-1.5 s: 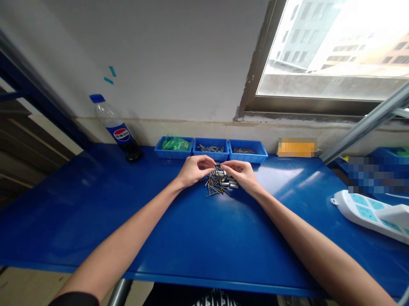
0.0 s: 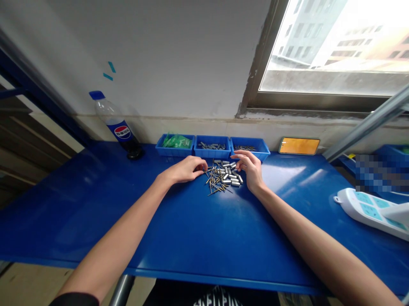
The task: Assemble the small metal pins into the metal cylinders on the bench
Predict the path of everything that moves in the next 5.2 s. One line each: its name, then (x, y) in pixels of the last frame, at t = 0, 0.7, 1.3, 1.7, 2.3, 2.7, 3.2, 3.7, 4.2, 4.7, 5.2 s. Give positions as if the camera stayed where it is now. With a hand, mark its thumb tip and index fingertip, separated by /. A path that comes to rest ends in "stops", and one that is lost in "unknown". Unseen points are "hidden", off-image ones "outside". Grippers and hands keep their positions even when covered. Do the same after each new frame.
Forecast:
small metal pin: (206, 173) (214, 160) (219, 163) hidden hidden hidden hidden hidden hidden hidden hidden
small metal pin: hidden hidden hidden hidden hidden hidden hidden hidden (212, 165) (220, 160) hidden
left hand: (203, 172)/(206, 173) (214, 165)/(214, 157) (215, 168)/(216, 162) (201, 168)/(207, 165) (210, 162)/(212, 162) (220, 165)/(215, 163) (212, 167)/(217, 162) (211, 169)/(215, 166) (209, 167)/(216, 164) (217, 165)/(219, 156) (213, 169)/(217, 164)
right hand: (240, 156)/(235, 154) (227, 164)/(224, 159) (225, 166)/(222, 163) (238, 158)/(239, 147) (236, 159)/(234, 153) (225, 167)/(222, 161) (234, 160)/(234, 149) (236, 161)/(235, 149) (233, 163)/(231, 154) (224, 166)/(222, 160) (236, 159)/(236, 148)

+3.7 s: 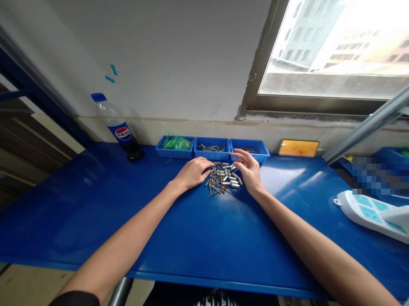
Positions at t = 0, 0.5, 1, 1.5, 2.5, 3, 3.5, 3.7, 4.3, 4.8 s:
small metal pin: hidden (212, 166) (220, 162) hidden hidden hidden hidden hidden hidden hidden
small metal pin: hidden hidden hidden hidden hidden (214, 163) (227, 161) hidden hidden hidden
small metal pin: hidden hidden hidden hidden hidden hidden hidden hidden (210, 166) (219, 165)
left hand: (211, 170)/(215, 168) (209, 169)/(216, 166) (217, 167)/(219, 158) (213, 170)/(216, 166) (211, 170)/(213, 171) (213, 167)/(217, 164) (214, 171)/(216, 164) (208, 169)/(213, 166) (209, 168)/(214, 166) (217, 168)/(218, 166)
right hand: (235, 163)/(235, 151) (233, 164)/(231, 156) (224, 168)/(222, 162) (235, 161)/(236, 150) (235, 163)/(234, 154) (230, 164)/(229, 158) (231, 163)/(228, 157) (237, 161)/(239, 147) (235, 163)/(235, 152) (225, 168)/(222, 166)

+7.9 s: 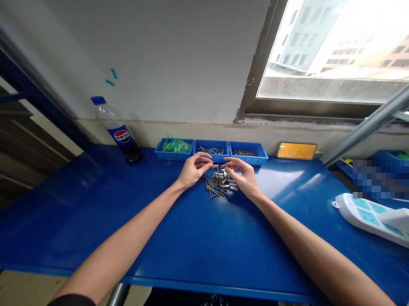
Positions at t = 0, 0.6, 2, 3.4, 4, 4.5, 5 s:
left hand: (214, 165)/(211, 159) (216, 168)/(214, 165) (217, 174)/(215, 169) (214, 170)/(212, 168) (211, 170)/(214, 166) (215, 170)/(213, 164) (216, 172)/(214, 166)
right hand: (227, 168)/(224, 160) (222, 171)/(221, 168) (227, 168)/(224, 164) (221, 174)/(219, 171) (236, 164)/(235, 153) (226, 169)/(223, 162) (221, 172)/(218, 168)

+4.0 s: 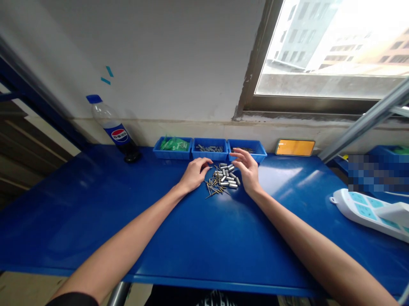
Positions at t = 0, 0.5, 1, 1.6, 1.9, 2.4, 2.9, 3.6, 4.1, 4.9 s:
small metal pin: hidden hidden hidden (190, 182) (198, 177) (212, 166) (215, 165) hidden hidden hidden
small metal pin: hidden hidden hidden hidden hidden hidden hidden (209, 179) (207, 179) (212, 163)
left hand: (210, 168)/(213, 164) (214, 168)/(211, 162) (215, 170)/(213, 164) (204, 161)/(207, 161) (191, 179)/(199, 173) (213, 165)/(211, 162) (216, 167)/(212, 163) (209, 176)/(207, 177) (207, 177)/(205, 177) (212, 167)/(210, 161)
right hand: (234, 162)/(234, 151) (225, 166)/(222, 159) (220, 170)/(217, 166) (237, 161)/(237, 149) (235, 162)/(234, 152) (232, 165)/(228, 156) (225, 168)/(220, 163) (233, 162)/(232, 151) (233, 163)/(231, 153) (226, 166)/(223, 158)

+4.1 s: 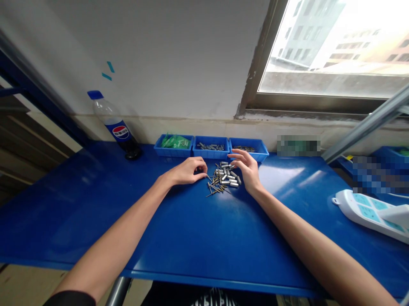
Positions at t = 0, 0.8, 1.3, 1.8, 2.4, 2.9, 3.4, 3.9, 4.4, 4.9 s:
small metal pin: (208, 177) (214, 162) (218, 163) (229, 158) (236, 151) hidden hidden hidden hidden hidden
small metal pin: hidden hidden hidden hidden hidden (211, 170) (217, 166) hidden hidden hidden
left hand: (208, 175)/(206, 175) (214, 165)/(212, 159) (217, 168)/(217, 163) (211, 173)/(213, 172) (211, 173)/(209, 175) (210, 171)/(208, 172) (218, 166)/(216, 169) (213, 172)/(215, 171) (214, 167)/(211, 168) (218, 169)/(214, 165)
right hand: (235, 162)/(232, 152) (227, 165)/(225, 157) (222, 167)/(221, 165) (231, 159)/(230, 157) (237, 158)/(236, 150) (236, 159)/(233, 156) (222, 168)/(220, 166) (241, 160)/(241, 147) (236, 163)/(234, 155) (222, 168)/(219, 165)

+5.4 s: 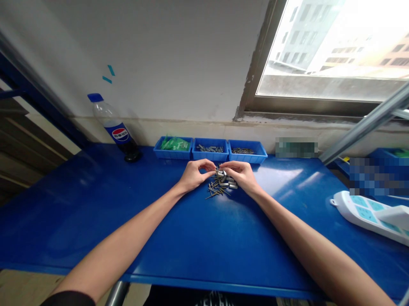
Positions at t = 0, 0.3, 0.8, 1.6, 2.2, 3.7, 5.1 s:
left hand: (217, 173)/(215, 169) (216, 170)/(214, 168) (214, 173)/(216, 173) (213, 169)/(213, 168) (213, 171)/(217, 167) (216, 165)/(215, 166) (207, 168)/(211, 165)
right hand: (223, 170)/(219, 168) (222, 170)/(219, 168) (240, 162)/(241, 148) (224, 172)/(216, 166) (230, 167)/(223, 164) (232, 166)/(229, 158) (238, 162)/(237, 150)

